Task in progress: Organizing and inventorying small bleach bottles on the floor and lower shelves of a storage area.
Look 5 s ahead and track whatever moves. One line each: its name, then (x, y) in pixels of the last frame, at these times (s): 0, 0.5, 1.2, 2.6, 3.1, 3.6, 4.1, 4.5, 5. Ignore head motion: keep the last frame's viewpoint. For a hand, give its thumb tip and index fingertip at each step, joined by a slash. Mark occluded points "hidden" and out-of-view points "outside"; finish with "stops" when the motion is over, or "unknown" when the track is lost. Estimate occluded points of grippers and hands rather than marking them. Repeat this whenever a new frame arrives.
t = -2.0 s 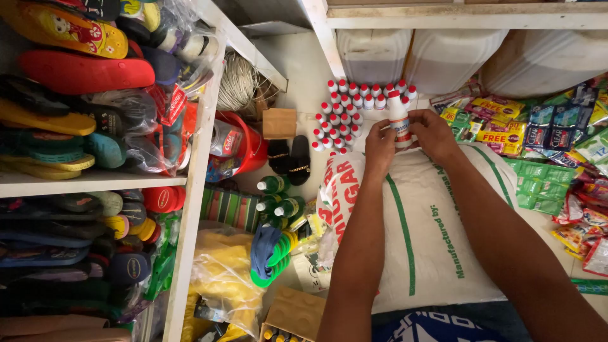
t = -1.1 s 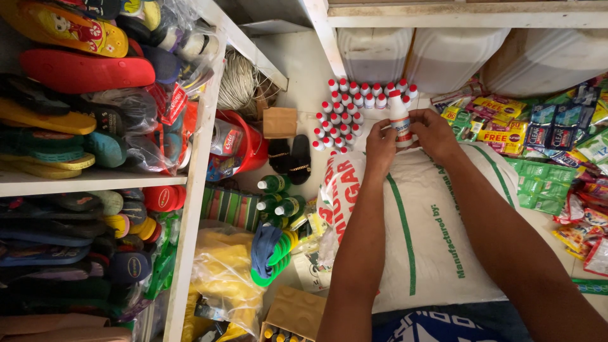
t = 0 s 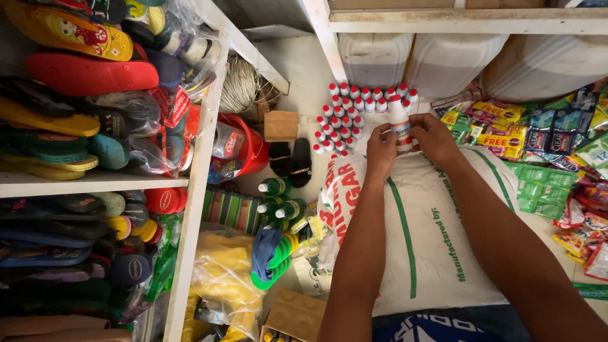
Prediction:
small white bleach bottle with red cap: (400, 124) (401, 124) (400, 124) (400, 124) (400, 124) (400, 123) (400, 123) (397, 113) (396, 60)
left hand: (394, 133)/(393, 125) (395, 133)/(394, 125) (394, 132)/(394, 125) (394, 132)/(393, 125) (395, 131)/(393, 124) (394, 131)/(393, 124) (394, 131)/(392, 124) (393, 130)/(388, 116) (389, 80)/(391, 65)
right hand: (411, 129)/(408, 122) (411, 130)/(408, 122) (411, 130)/(407, 121) (410, 129)/(407, 122) (411, 129)/(408, 120) (411, 128)/(407, 120) (411, 129)/(407, 121) (408, 130)/(408, 113) (406, 79)/(409, 56)

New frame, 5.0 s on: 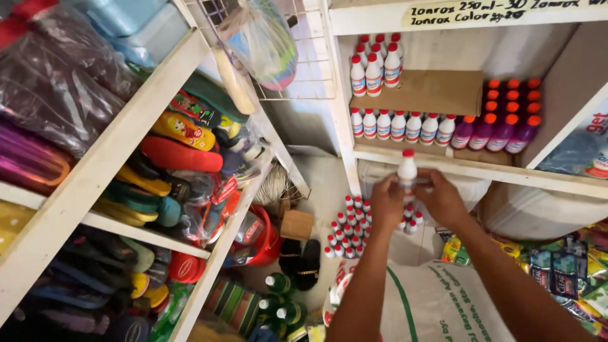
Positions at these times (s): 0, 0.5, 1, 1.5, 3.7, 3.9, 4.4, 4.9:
small white bleach bottle with red cap: (408, 174) (397, 93) (394, 77) (391, 72) hidden hidden hidden hidden
left hand: (402, 188)/(404, 178) (394, 107)/(388, 99) (393, 95)/(385, 80) (389, 97)/(383, 81) unknown
right hand: (415, 189)/(417, 173) (402, 106)/(410, 90) (398, 90)/(405, 76) (392, 86)/(400, 76) (403, 237)/(400, 238) (404, 238)/(402, 237) (408, 237)/(405, 236) (410, 236)/(407, 235)

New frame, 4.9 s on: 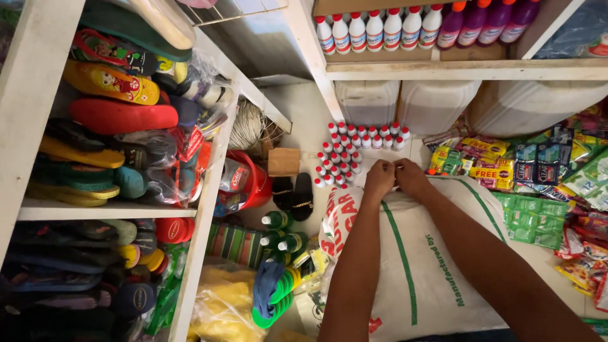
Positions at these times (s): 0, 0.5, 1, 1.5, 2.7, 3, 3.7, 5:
right hand: (394, 167)/(391, 166) (394, 166)/(392, 165) (392, 167)/(392, 166) (392, 168)/(391, 166) (392, 167)/(391, 166) (392, 167)/(392, 166) (392, 168)/(392, 165) (391, 180)/(389, 174)

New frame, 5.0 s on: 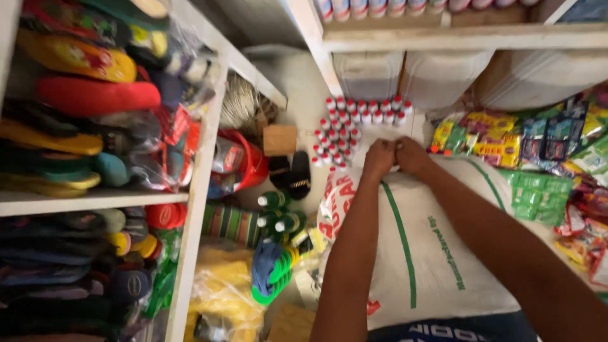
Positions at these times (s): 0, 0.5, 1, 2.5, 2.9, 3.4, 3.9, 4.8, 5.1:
small white bleach bottle with red cap: (400, 118) (400, 118) (400, 118) (399, 135) (383, 120) (391, 126) (407, 126) (408, 121) (407, 121)
left hand: (392, 138)/(390, 141) (392, 141)/(390, 142) (399, 144)/(396, 146) (402, 136)/(394, 135) (389, 122)/(377, 116) (401, 121)/(392, 117) (396, 131)/(398, 129) (395, 135)/(400, 130) (397, 136)/(399, 131)
right hand: (393, 156)/(392, 149) (393, 156)/(396, 147) (399, 154)/(401, 146) (394, 134)/(392, 132) (390, 123)/(389, 122) (401, 142)/(396, 117) (404, 145)/(404, 134) (415, 138)/(408, 125) (415, 137)/(408, 126)

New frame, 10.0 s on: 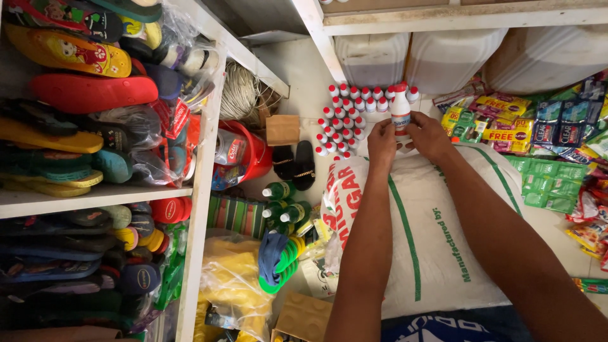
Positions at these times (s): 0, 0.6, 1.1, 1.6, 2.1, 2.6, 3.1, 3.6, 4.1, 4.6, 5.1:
small white bleach bottle with red cap: (401, 110) (400, 110) (401, 110) (401, 110) (400, 109) (400, 110) (390, 75) outside outside outside outside
left hand: (392, 124)/(394, 121) (391, 124)/(394, 120) (391, 123)/(394, 120) (392, 123)/(394, 120) (391, 123)/(393, 119) (392, 123)/(393, 119) (380, 94)/(378, 90) outside outside outside outside
right hand: (406, 126)/(403, 116) (407, 125)/(403, 115) (406, 125)/(403, 116) (407, 125)/(403, 116) (406, 125)/(403, 114) (406, 125)/(402, 115) (390, 100)/(392, 87) outside outside outside outside

